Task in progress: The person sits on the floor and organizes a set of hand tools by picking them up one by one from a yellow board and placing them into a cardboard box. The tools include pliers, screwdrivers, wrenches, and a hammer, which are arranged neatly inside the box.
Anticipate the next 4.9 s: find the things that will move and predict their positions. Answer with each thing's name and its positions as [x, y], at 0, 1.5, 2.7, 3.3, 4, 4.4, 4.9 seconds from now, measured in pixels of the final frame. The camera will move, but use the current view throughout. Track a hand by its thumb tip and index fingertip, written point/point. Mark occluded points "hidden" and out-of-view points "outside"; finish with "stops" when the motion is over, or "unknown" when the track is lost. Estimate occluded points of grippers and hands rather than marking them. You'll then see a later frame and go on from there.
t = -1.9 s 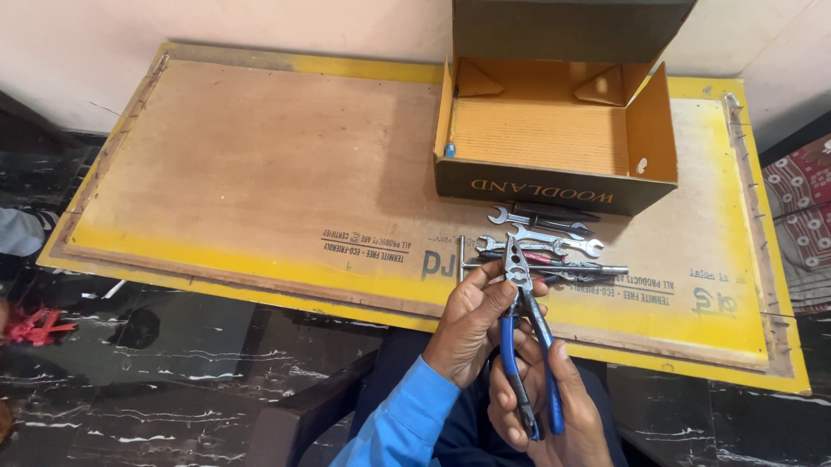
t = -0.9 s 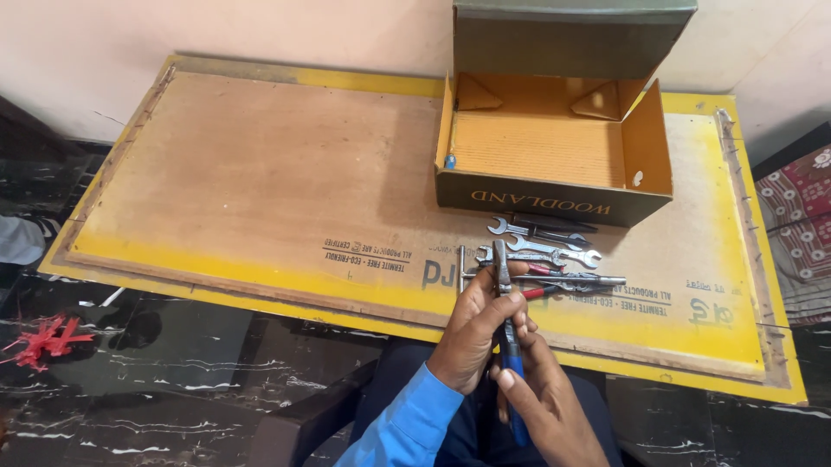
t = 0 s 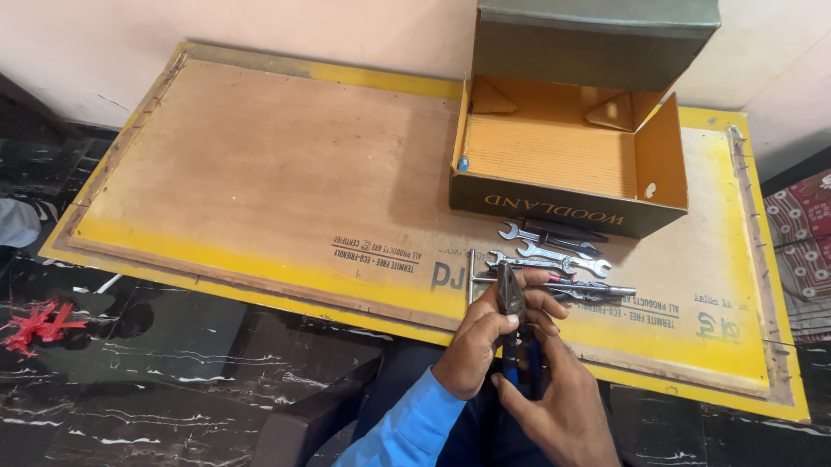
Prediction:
blue-handled pliers: [512, 335] [501, 134] [486, 142] stops
left hand: [509, 324]/[546, 279] [497, 178]/[476, 153] [494, 182]/[475, 156] [483, 182]/[467, 143] [491, 304]/[473, 261] [488, 309]/[472, 262] [471, 303]/[464, 264]
right hand: [499, 381]/[535, 311] [485, 140]/[506, 157] [481, 165]/[502, 153] [561, 215]/[565, 185] [635, 308]/[647, 286] [629, 308]/[646, 287] [641, 304]/[641, 288]

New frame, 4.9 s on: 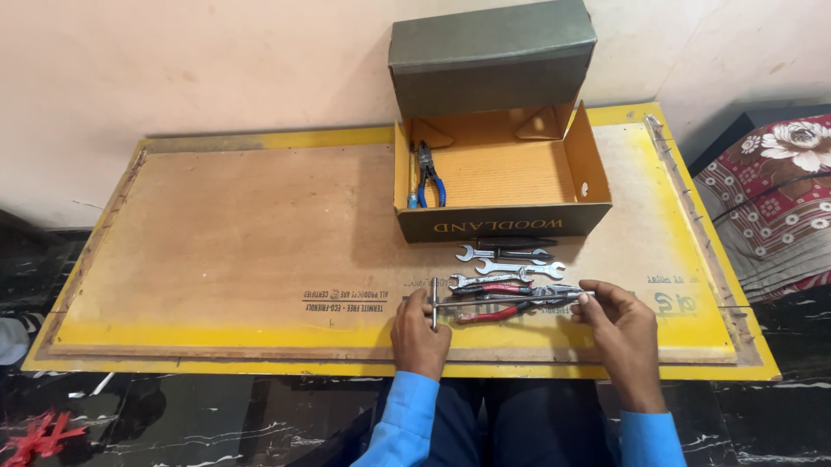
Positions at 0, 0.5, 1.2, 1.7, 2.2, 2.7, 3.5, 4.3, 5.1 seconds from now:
steel T-handle socket wrench: [512, 301] [516, 313] [552, 313] [533, 318] [523, 311] [503, 309] [472, 313] [470, 314] [466, 232]
left hand: [435, 328]/[423, 292] [439, 333]/[439, 309] [429, 307]/[435, 294] [421, 303]/[435, 287] [420, 304]/[435, 285] [412, 297]/[426, 277] [406, 299]/[420, 288] [403, 297]/[413, 286] [462, 254]/[469, 235]
right hand: [582, 297]/[581, 282] [567, 321]/[565, 299] [654, 302]/[646, 308] [618, 305]/[611, 308] [611, 308]/[600, 303] [584, 322]/[573, 317] [569, 329]/[554, 340] [537, 335]/[534, 326] [516, 262]/[513, 250]

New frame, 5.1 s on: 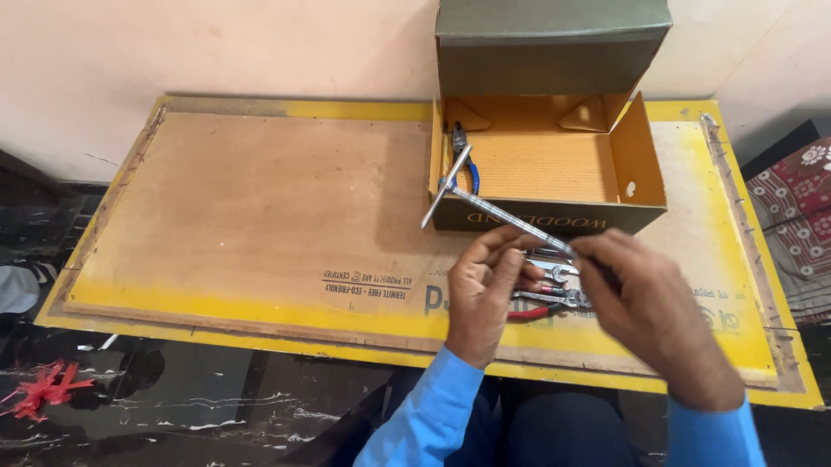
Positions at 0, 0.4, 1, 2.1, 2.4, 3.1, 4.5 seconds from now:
steel T-handle socket wrench: [522, 226] [552, 143] [524, 117] [530, 103] stops
left hand: [517, 250]/[526, 230] [548, 205]/[550, 191] [534, 197]/[535, 185] [527, 195]/[533, 179] [527, 192]/[533, 182] [533, 198]/[537, 187] [504, 321]/[492, 284]
right hand: [578, 265]/[574, 251] [594, 165]/[593, 162] [550, 125]/[552, 125] [557, 130]/[564, 124] [545, 147]/[551, 121] [573, 222]/[579, 187] [594, 314]/[598, 286]

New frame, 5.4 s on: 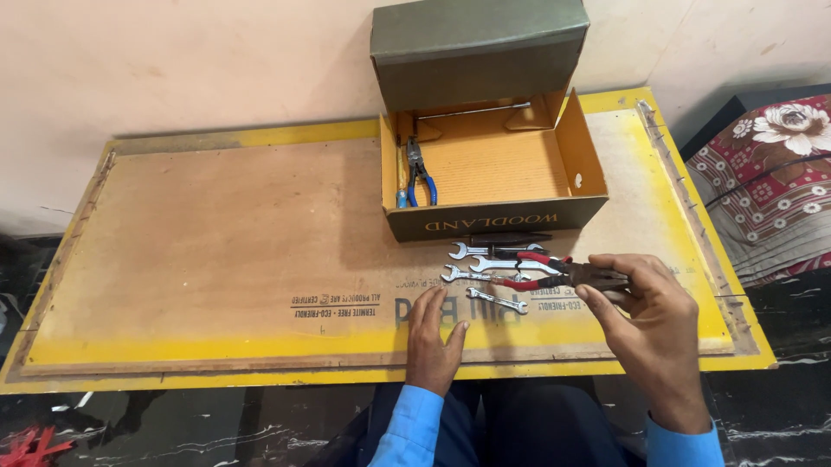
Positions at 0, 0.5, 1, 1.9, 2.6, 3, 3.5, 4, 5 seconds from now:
red-handled pliers: [561, 274] [539, 329] [515, 363] [515, 365] [478, 369] [476, 364] [470, 356] [479, 367] [464, 361]
left hand: [465, 326]/[444, 290] [496, 355]/[490, 308] [479, 363]/[533, 398] [445, 343]/[494, 375] [434, 319]/[488, 314] [441, 322]/[490, 321] [447, 327]/[482, 326] [444, 321]/[473, 309] [474, 340]/[457, 286]
right hand: [580, 290]/[588, 259] [561, 337]/[565, 307] [563, 322]/[537, 307] [513, 381]/[513, 369] [503, 375]/[449, 397] [498, 373]/[463, 399] [469, 384]/[460, 364] [502, 365]/[476, 419] [470, 393]/[456, 386]

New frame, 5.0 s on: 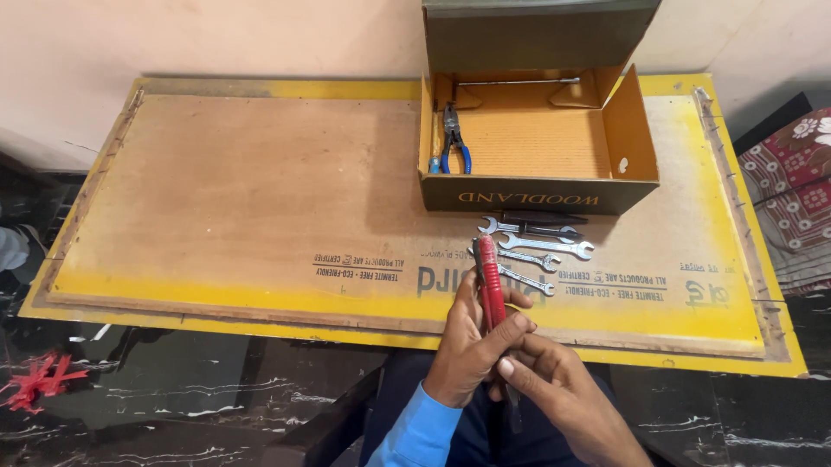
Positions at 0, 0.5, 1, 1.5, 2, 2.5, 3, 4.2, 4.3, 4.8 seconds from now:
red-handled pliers: [499, 331] [533, 270] [527, 118] [503, 143] [496, 152] [485, 150] [489, 142] stops
left hand: [515, 310]/[497, 255] [499, 268]/[504, 240] [473, 192]/[472, 166] [467, 184]/[470, 159] [466, 185]/[469, 159] [468, 186]/[471, 161] [464, 189]/[470, 160] [521, 295]/[519, 263] [525, 289]/[520, 263] [531, 270]/[520, 258]
right hand: [501, 363]/[483, 356] [536, 301]/[526, 287] [526, 127]/[528, 145] [497, 152]/[519, 162] [489, 171]/[512, 153] [480, 170]/[504, 156] [499, 158]/[514, 148] [599, 252]/[608, 232] [596, 252]/[605, 232] [586, 242]/[590, 222]

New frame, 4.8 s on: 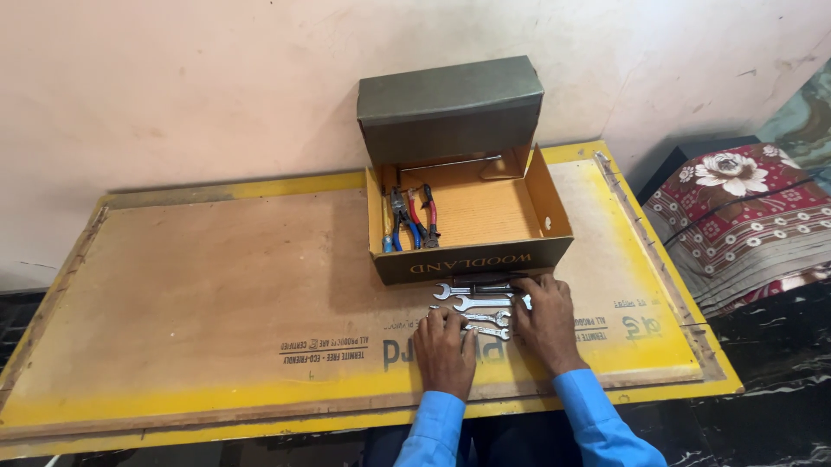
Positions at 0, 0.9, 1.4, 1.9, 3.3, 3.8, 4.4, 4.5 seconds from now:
dark metal hex key: [493, 289] [507, 293] [523, 298] [500, 352] [487, 372] [476, 385] [477, 396] [477, 395]
left hand: [475, 333]/[463, 324] [472, 332]/[459, 323] [469, 332]/[458, 320] [486, 353]/[483, 333] [468, 370]/[467, 343] [473, 366]/[466, 345] [467, 361]/[464, 345] [468, 360]/[464, 346]
right hand: [517, 300]/[516, 282] [529, 299]/[531, 295] [552, 300]/[542, 307] [534, 348]/[523, 359] [505, 369]/[510, 401] [476, 399]/[470, 390] [479, 391]/[465, 378] [479, 388]/[464, 377]

